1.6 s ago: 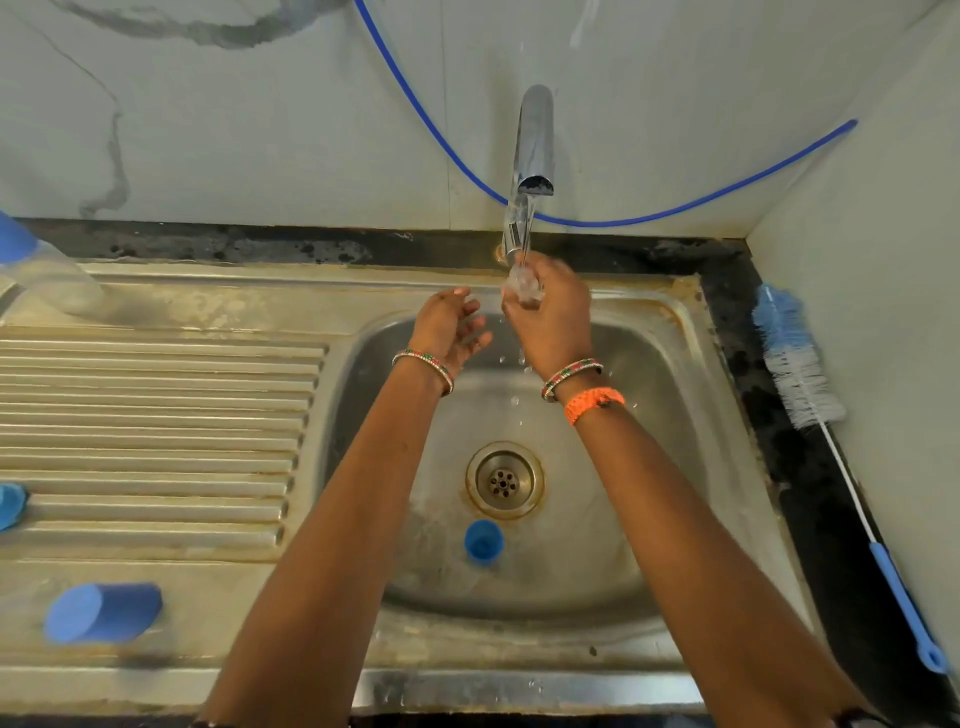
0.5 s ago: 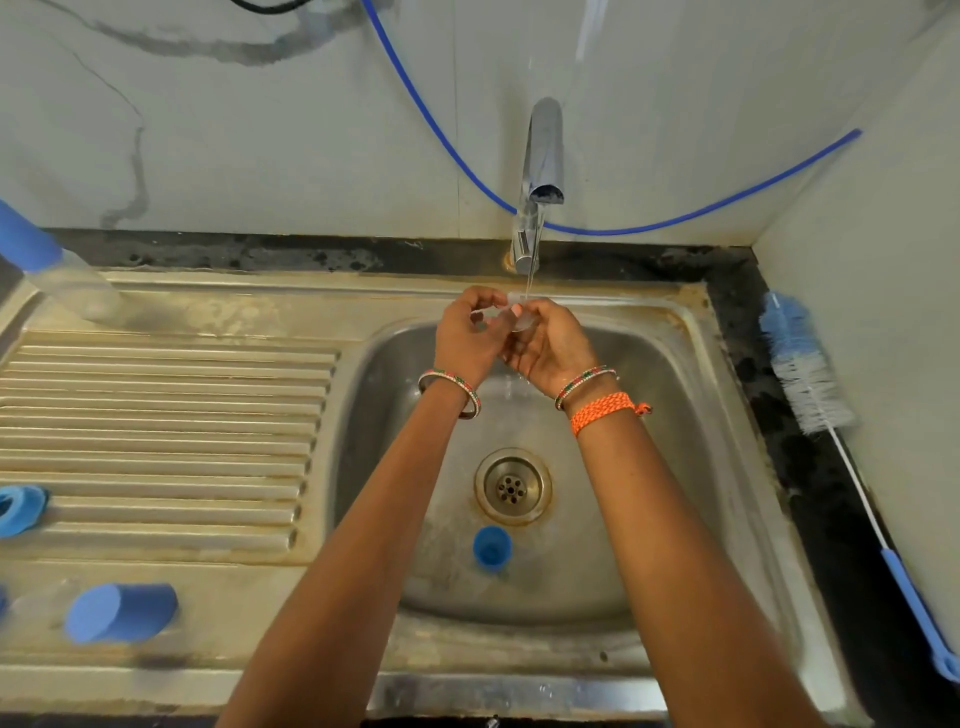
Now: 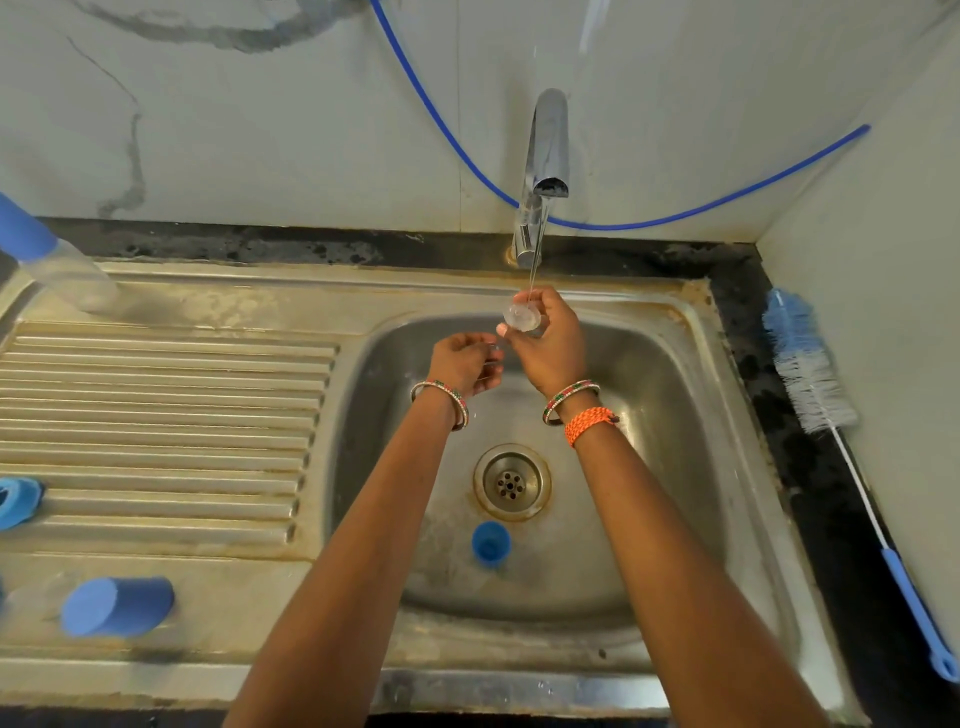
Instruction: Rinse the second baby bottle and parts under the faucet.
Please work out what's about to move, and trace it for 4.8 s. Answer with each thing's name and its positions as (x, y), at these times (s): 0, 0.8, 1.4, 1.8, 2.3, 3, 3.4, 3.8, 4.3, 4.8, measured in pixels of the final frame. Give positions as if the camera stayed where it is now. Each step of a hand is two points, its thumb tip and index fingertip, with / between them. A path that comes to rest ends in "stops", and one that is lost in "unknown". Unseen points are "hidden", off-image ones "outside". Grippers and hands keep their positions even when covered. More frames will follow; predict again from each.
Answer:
clear bottle nipple: (522, 317) (533, 294) (237, 407) (81, 500) (86, 504) (94, 509) stops
dark blue domed bottle cap: (490, 542) (490, 542) (490, 542) hidden hidden (486, 501) (523, 294) (517, 296) (511, 286) (516, 274)
left hand: (487, 349)/(496, 343) (475, 348)/(484, 341) (121, 412)/(120, 393) outside (30, 445)/(29, 424) (441, 474)/(460, 457) (504, 279)/(519, 285) (488, 287)/(516, 305) (531, 258)/(516, 273) (489, 242)/(508, 273)
right hand: (499, 325)/(514, 304) (511, 306)/(519, 295) (228, 422)/(245, 390) (79, 516)/(66, 493) (151, 469)/(140, 429) (483, 525)/(476, 498) (528, 254)/(510, 285) (508, 276)/(500, 286) (524, 254)/(507, 282) (522, 291)/(509, 260)

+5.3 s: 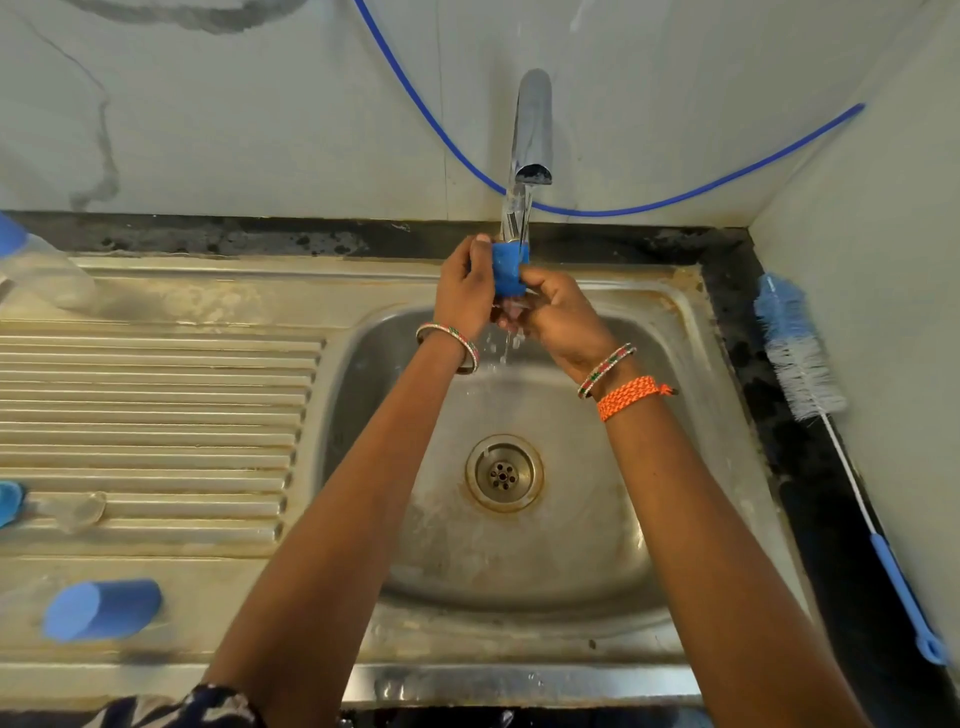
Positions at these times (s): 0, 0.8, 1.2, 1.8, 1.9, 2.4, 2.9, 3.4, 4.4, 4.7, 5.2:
dark blue domed bottle cap: (509, 269) (517, 267) (493, 272) (513, 274) (495, 286) (513, 304) (498, 321) (491, 320) (501, 329) (473, 368) (161, 488)
left hand: (480, 238)/(503, 255) (501, 257)/(524, 293) (482, 252)/(509, 281) (487, 266)/(525, 273) (482, 281)/(509, 287) (444, 343)/(455, 342) (459, 305)/(479, 304) (490, 293)/(499, 310) (496, 320)/(497, 300) (466, 352)/(468, 345) (34, 455)/(26, 410)
right hand: (506, 311)/(489, 278) (519, 226)/(512, 270) (503, 299)/(497, 285) (486, 292)/(495, 291) (484, 316)/(492, 321) (496, 327)/(499, 323) (502, 292)/(491, 308) (486, 282)/(487, 300) (512, 305)/(491, 316) (466, 340)/(467, 355) (153, 472)/(157, 443)

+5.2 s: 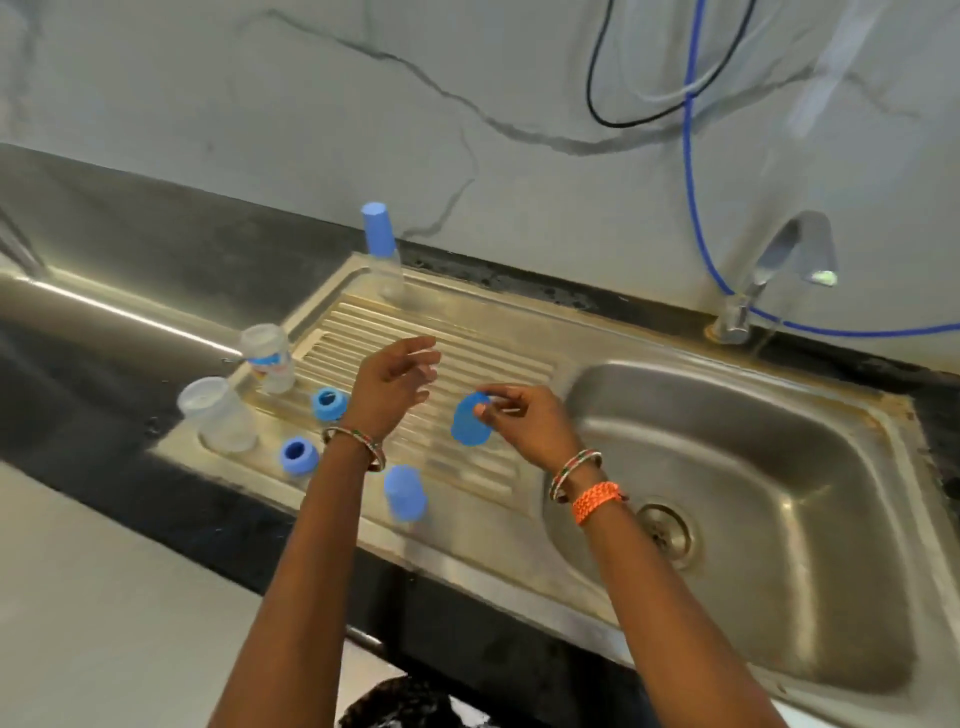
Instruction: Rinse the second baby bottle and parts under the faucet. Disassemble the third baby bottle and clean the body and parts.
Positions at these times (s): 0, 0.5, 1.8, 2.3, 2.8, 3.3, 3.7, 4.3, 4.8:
dark blue domed bottle cap: (473, 420) (426, 446) stops
small clear baby bottle body: (387, 278) (387, 278) (387, 278) (387, 278) (387, 275) (386, 273) (515, 318) (686, 499) (645, 484)
narrow light blue bottle cap: (377, 225) (377, 225) (377, 225) (377, 225) (377, 225) (386, 233) (570, 271) (818, 421) (725, 540)
small light blue collar ring: (382, 249) (382, 249) (382, 249) (382, 249) (382, 249) (386, 256) (546, 302) (749, 455) (671, 438)
clear bottle nipple: hidden hidden hidden hidden hidden hidden hidden (791, 442) (692, 427)
left hand: (429, 369)/(436, 341) (371, 377)/(383, 360) (703, 376)/(724, 380) (669, 388)/(688, 378) (396, 262)/(397, 248) (367, 270)/(344, 240) (555, 296)/(533, 305) (776, 446)/(794, 499) (711, 462)/(695, 478)
right hand: (477, 407)/(476, 390) (423, 439)/(422, 416) (735, 301)/(740, 343) (715, 421)/(714, 409) (442, 271)/(448, 254) (380, 245)/(392, 222) (544, 257)/(576, 275) (846, 408)/(774, 395) (723, 537)/(727, 511)

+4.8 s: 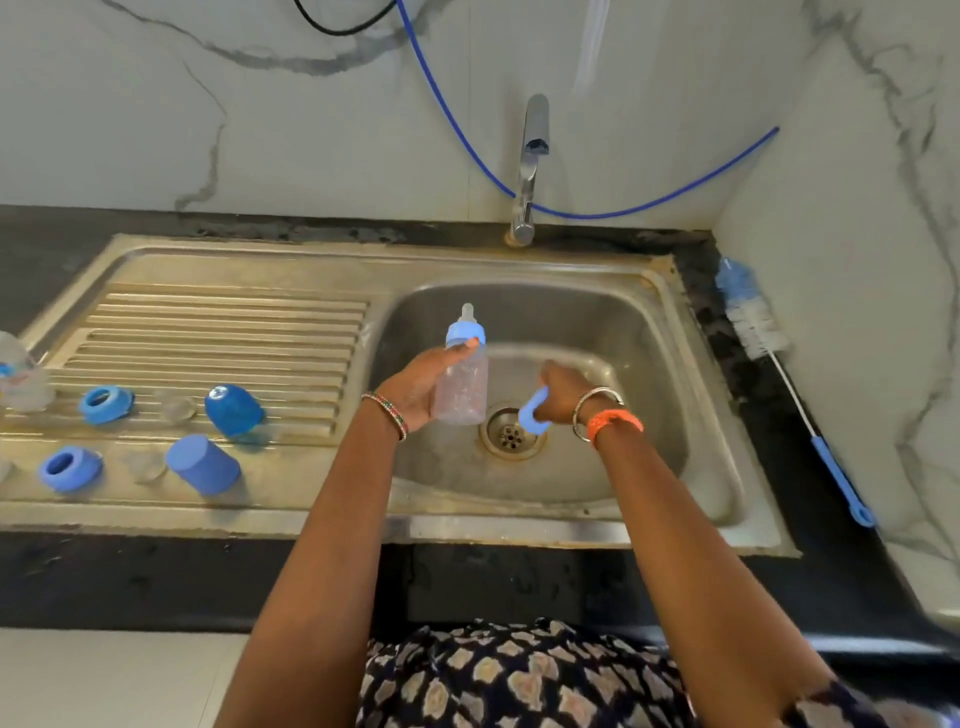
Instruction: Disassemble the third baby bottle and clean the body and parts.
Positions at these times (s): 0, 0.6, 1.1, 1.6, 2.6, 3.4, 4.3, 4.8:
small clear baby bottle body: (462, 386) (462, 385) (515, 266) (490, 322) (479, 323) (430, 416) (441, 430) (441, 430)
narrow light blue bottle cap: (534, 411) (510, 477) stops
small light blue collar ring: (465, 335) (476, 347) (497, 312) (528, 260) (534, 267) (446, 399) (450, 380) (457, 225)
clear bottle nipple: (466, 314) (485, 323) (565, 208) (553, 221) (569, 245) hidden (469, 370) (492, 212)
left hand: (485, 340)/(486, 361) (491, 369)/(483, 350) (536, 273)/(495, 223) (522, 257)/(551, 294) (499, 296)/(516, 302) (388, 380)/(391, 360) (407, 361)/(417, 359) (456, 225)/(460, 202)
right hand: (539, 411)/(541, 389) (495, 400)/(495, 396) (495, 182)/(514, 243) (500, 224)/(506, 271) (523, 229)/(519, 271) (437, 412)/(435, 406) (443, 349)/(443, 371) (479, 222)/(476, 197)

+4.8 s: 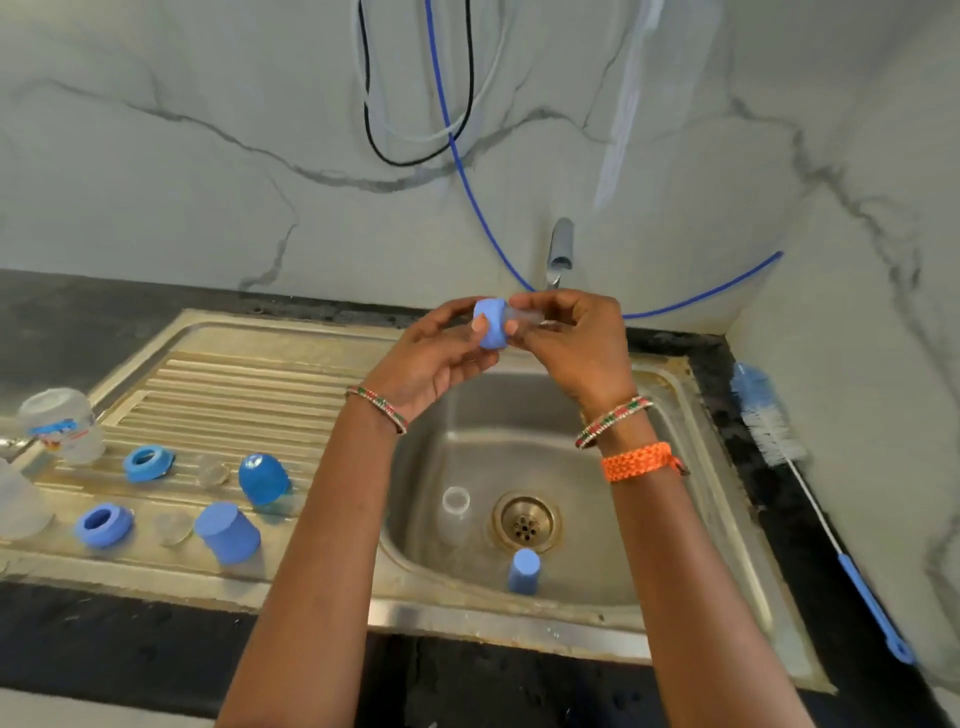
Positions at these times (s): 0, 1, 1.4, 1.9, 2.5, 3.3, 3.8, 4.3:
small light blue collar ring: (489, 323) (467, 257) (475, 290) (486, 289) (493, 329) (451, 532) (465, 540) (505, 455)
clear bottle nipple: (521, 317) (476, 242) (488, 288) (452, 290) (466, 330) (429, 433) (437, 450) (465, 426)
left hand: (489, 325)/(493, 307) (477, 286)/(455, 242) (488, 326)/(461, 274) (500, 314)/(479, 272) (488, 346)/(488, 311) (424, 435)/(436, 431) (434, 445)/(444, 451) (462, 435)/(462, 433)
right hand: (509, 324)/(508, 303) (488, 239)/(498, 233) (493, 282)/(498, 276) (505, 279)/(503, 268) (485, 326)/(507, 320) (449, 550)/(453, 524) (463, 552)/(459, 529) (515, 461)/(504, 448)

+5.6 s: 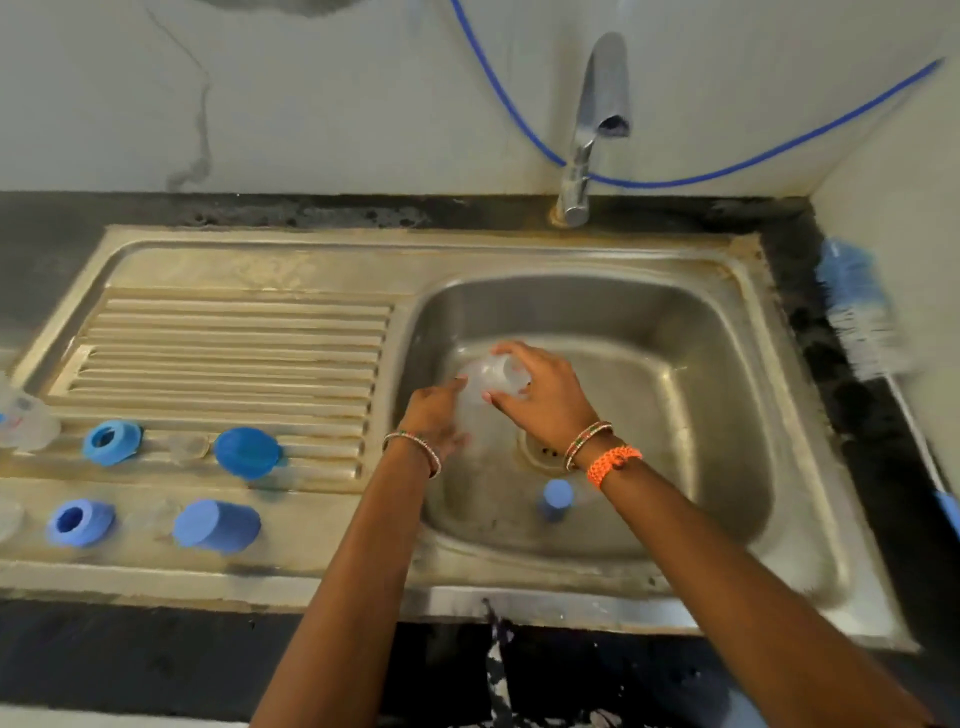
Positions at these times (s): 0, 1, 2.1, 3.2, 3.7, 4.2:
small clear baby bottle body: (492, 377) (739, 394) (484, 139) (519, 66) (474, 94) (429, 100)
blue and white bottle brush: (891, 384) (925, 401) (855, 329) (704, 272) (712, 209) (645, 230)
left hand: (465, 378)/(466, 391) (768, 365)/(765, 409) (452, 72)/(497, 131) outside/(561, 16) (434, 23)/(511, 64) (377, 52)/(409, 89)
right hand: (487, 394)/(493, 353) (903, 455)/(922, 435) (833, 321)/(833, 310) (728, 273)/(696, 315) (843, 302)/(794, 310) (774, 325)/(805, 321)

